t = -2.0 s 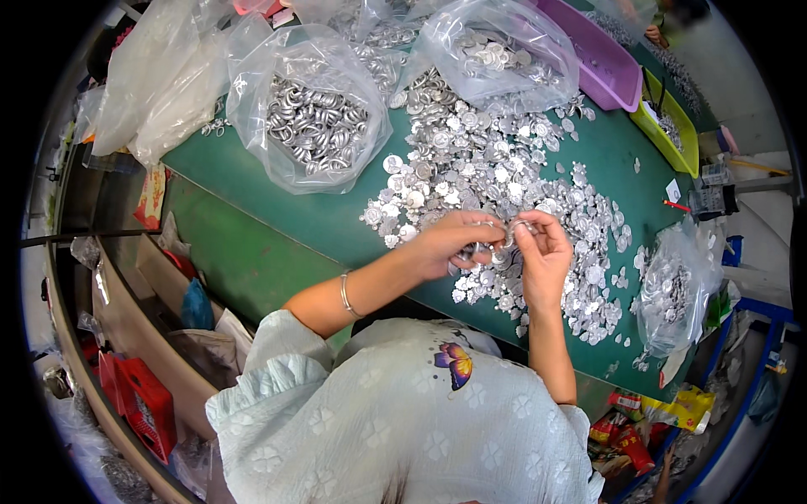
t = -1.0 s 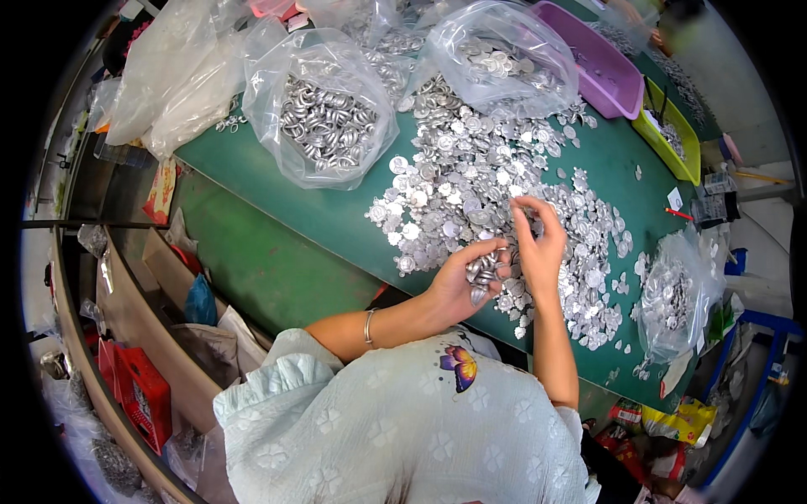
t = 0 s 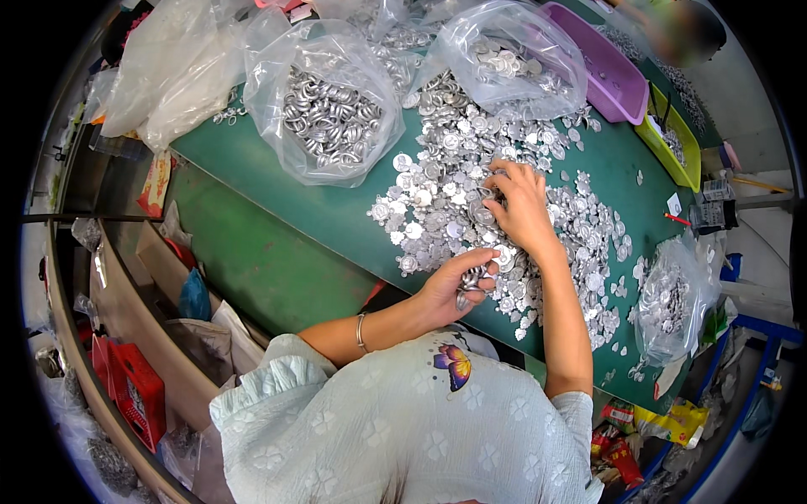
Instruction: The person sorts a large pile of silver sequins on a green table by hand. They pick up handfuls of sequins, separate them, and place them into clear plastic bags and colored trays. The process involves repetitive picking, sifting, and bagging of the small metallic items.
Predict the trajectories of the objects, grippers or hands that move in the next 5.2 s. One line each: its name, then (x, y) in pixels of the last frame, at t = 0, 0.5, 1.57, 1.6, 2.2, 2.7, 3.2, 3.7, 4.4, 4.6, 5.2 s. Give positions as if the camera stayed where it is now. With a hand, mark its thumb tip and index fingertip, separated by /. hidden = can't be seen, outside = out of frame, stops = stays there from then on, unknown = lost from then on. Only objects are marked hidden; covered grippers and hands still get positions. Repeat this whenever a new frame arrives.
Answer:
handful of curved silver pieces: (470, 280) (470, 279) (488, 285) (490, 285) (498, 289) (522, 292) (533, 294) (483, 167) hidden hidden hidden
small silver ring: hidden (508, 191) (587, 310) (596, 323) (641, 377) hidden hidden hidden hidden hidden hidden
left hand: (488, 253)/(496, 255) (487, 252)/(495, 255) (516, 263)/(520, 263) (516, 264)/(521, 265) (520, 266)/(525, 270) (531, 261)/(551, 268) (545, 265)/(556, 275) (491, 139)/(498, 147) (347, 105)/(334, 77) (445, 207)/(455, 171) (466, 239)/(482, 225)
right hand: (489, 203)/(490, 192) (512, 190)/(509, 190) (594, 313)/(588, 310) (603, 322)/(597, 320) (644, 382)/(644, 384) (624, 371)/(626, 366) (571, 279)/(547, 258) (551, 285)/(545, 277) (527, 283)/(542, 264) (511, 276)/(529, 252) (515, 286)/(541, 263)

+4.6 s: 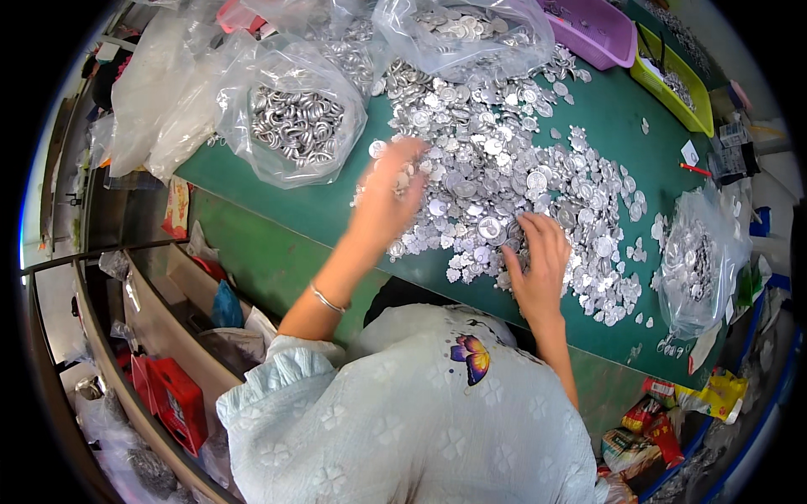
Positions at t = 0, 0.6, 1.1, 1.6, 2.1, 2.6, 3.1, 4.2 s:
pile of silver sequins: (492, 176) (492, 176) (483, 184) (488, 168) (497, 156) (504, 167) stops
left hand: (425, 185)/(427, 147) (458, 215)/(471, 198) (493, 279)/(518, 233) (543, 237)/(550, 191) (525, 220)/(552, 204) (524, 248)/(539, 233) (504, 254)/(528, 243) (516, 213)/(520, 193)
right hand: (508, 249)/(523, 221) (516, 259)/(541, 232) (520, 262)/(546, 224) (561, 204)/(576, 176) (556, 215)/(575, 189) (564, 268)/(568, 256) (552, 210)/(562, 194) (585, 214)/(576, 214)

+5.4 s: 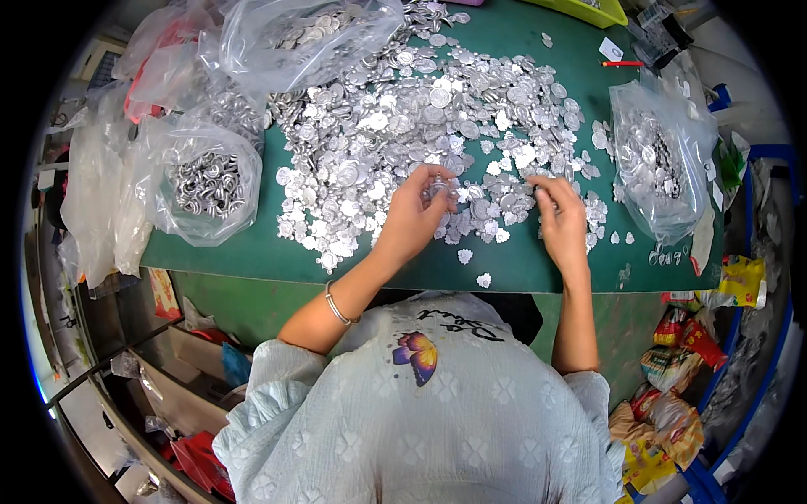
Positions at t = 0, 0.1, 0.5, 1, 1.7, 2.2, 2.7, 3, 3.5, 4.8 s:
handful of silver sequins: hidden hidden (573, 209) (598, 203) hidden hidden (543, 183) (539, 189) (572, 172) hidden
curved silver piece: hidden hidden hidden hidden hidden hidden (495, 172) (228, 163) hidden hidden
left hand: (451, 198)/(455, 185) (463, 198)/(464, 177) (481, 223)/(474, 199) (487, 147)/(496, 138) (477, 170)/(494, 165) (497, 180)/(506, 168) (496, 182)/(490, 162) (209, 165)/(212, 159) (441, 133)/(454, 119) (500, 69)/(495, 62)
right hand: (535, 191)/(534, 181) (511, 202)/(511, 188) (545, 197)/(554, 201) (599, 170)/(588, 165) (558, 157)/(565, 149) (579, 153)/(579, 144) (519, 171)/(515, 163) (513, 179)/(505, 175) (548, 161)/(549, 154) (544, 134)/(547, 115)

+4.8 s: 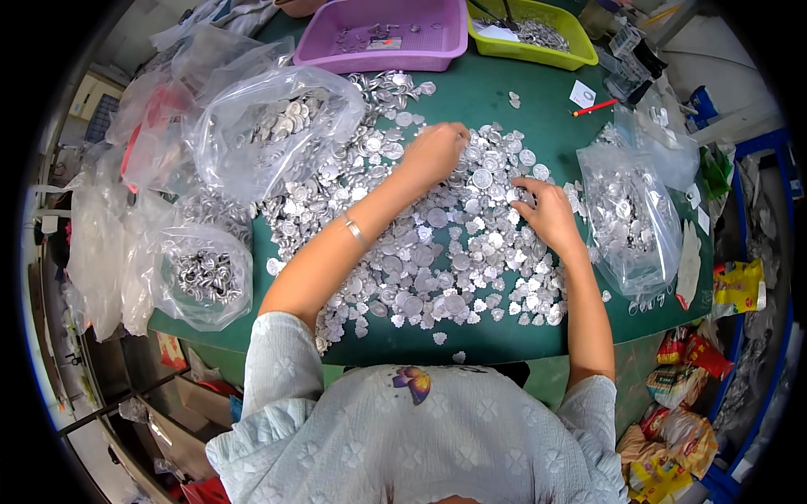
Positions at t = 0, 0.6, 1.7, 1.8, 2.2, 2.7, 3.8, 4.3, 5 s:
handful of silver sequins: hidden (530, 206) (527, 195) (530, 205) (535, 242) (516, 255) (484, 267) (492, 272) (627, 230)
handful of flat silver charms: hidden (442, 161) (454, 204) (458, 215) (446, 230) (456, 257) hidden hidden hidden
left hand: (467, 144)/(462, 135) (458, 130)/(458, 134) (459, 185)/(480, 176) (457, 198)/(483, 185) (447, 235)/(457, 190) (435, 225)/(470, 220) (457, 259)/(457, 208) (480, 248)/(502, 225) (527, 260)/(534, 215)
right hand: (515, 204)/(517, 184) (516, 209)/(519, 187) (522, 168)/(515, 159) (536, 181)/(515, 167) (534, 213)/(517, 205) (528, 235)/(517, 216) (525, 252)/(501, 220) (524, 252)/(505, 222) (643, 232)/(631, 204)

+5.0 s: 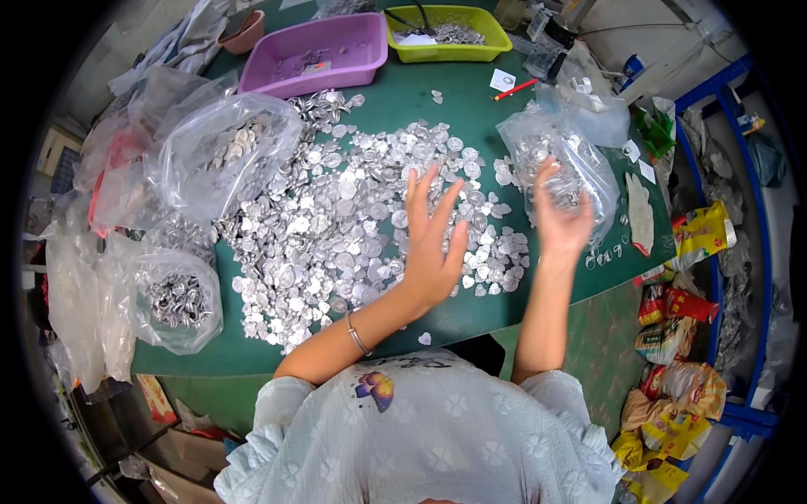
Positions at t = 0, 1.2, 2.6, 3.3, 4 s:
left hand: (464, 227)/(462, 184) (426, 242)/(431, 222) (413, 245)/(419, 226) (440, 240)/(445, 233) (432, 240)/(435, 232)
right hand: (580, 187)/(562, 164) (558, 178)/(568, 166) (571, 182)/(572, 178) (516, 199)/(517, 193) (566, 177)/(570, 163)

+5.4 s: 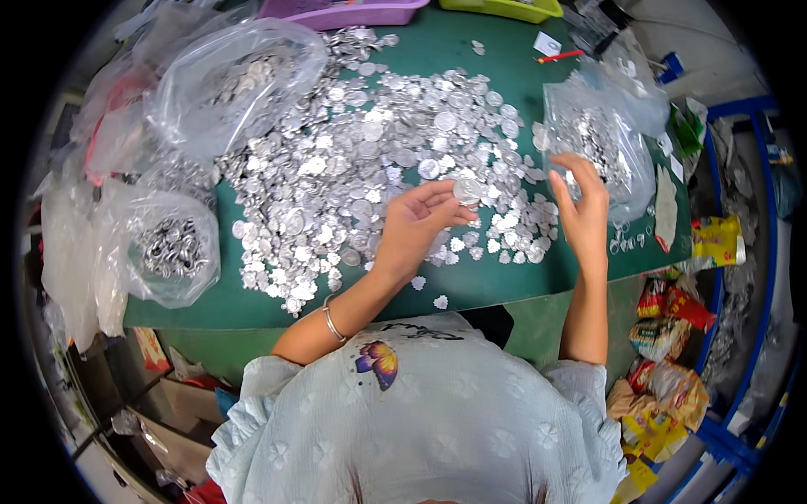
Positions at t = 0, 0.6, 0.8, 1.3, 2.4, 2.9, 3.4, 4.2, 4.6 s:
large round silver disc: (467, 192) (358, 156) hidden hidden hidden hidden hidden hidden hidden
small bunch of silver sequins: hidden hidden hidden hidden hidden (493, 126) (466, 154) (518, 149) hidden
left hand: (455, 203)/(463, 186) (350, 170)/(356, 159) (260, 105)/(264, 93) (390, 137)/(383, 98) (394, 172)/(395, 145) (402, 167)/(412, 148) (390, 136)/(399, 132) (429, 131)/(436, 113) (416, 135)/(413, 130)
right hand: (555, 174)/(556, 162) (485, 224)/(478, 212) (482, 225)/(475, 211) (444, 138)/(449, 110) (428, 129)/(425, 116) (502, 112)/(495, 114) (465, 158)/(467, 147) (512, 127)/(510, 128) (468, 145)/(479, 126)

